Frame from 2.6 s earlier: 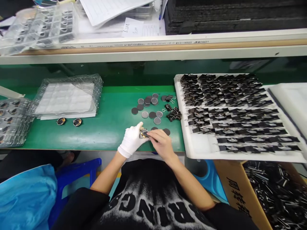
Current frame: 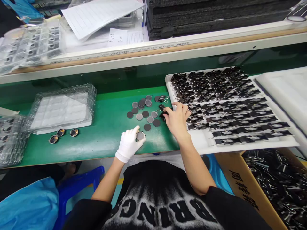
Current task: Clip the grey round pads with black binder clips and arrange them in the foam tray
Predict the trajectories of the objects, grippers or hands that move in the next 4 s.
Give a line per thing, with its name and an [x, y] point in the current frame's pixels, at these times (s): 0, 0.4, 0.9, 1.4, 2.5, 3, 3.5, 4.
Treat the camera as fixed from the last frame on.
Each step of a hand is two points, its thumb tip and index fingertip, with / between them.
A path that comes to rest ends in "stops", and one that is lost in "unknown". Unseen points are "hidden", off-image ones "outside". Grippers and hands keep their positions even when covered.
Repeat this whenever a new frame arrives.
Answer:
round metal-rimmed case: [140, 137] [144, 138] [144, 140] [148, 142] [142, 144] [147, 139] [148, 138] [150, 140]
grey round pad: [140, 135] [144, 138] [144, 140] [147, 142] [142, 144] [147, 138] [148, 138] [150, 139]
black binder clip: [164, 116] [160, 134] [153, 139] [155, 140] hidden [141, 140] [142, 139] [144, 141]
black binder clip: hidden [162, 117] hidden hidden [164, 118] [162, 131] [154, 136] [155, 136]
left hand: [143, 137]/[139, 127] [146, 141]/[144, 127] [146, 144]/[145, 128] [150, 146]/[147, 128] [145, 150]/[146, 135] [145, 145]/[144, 134] [147, 143]/[145, 133] [150, 145]/[146, 135]
right hand: [165, 113]/[165, 111] [160, 129]/[157, 129] [152, 122]/[150, 117] [154, 120]/[155, 113] [168, 116]/[169, 115] [165, 126]/[166, 129] [154, 119]/[154, 115] [157, 118]/[158, 113]

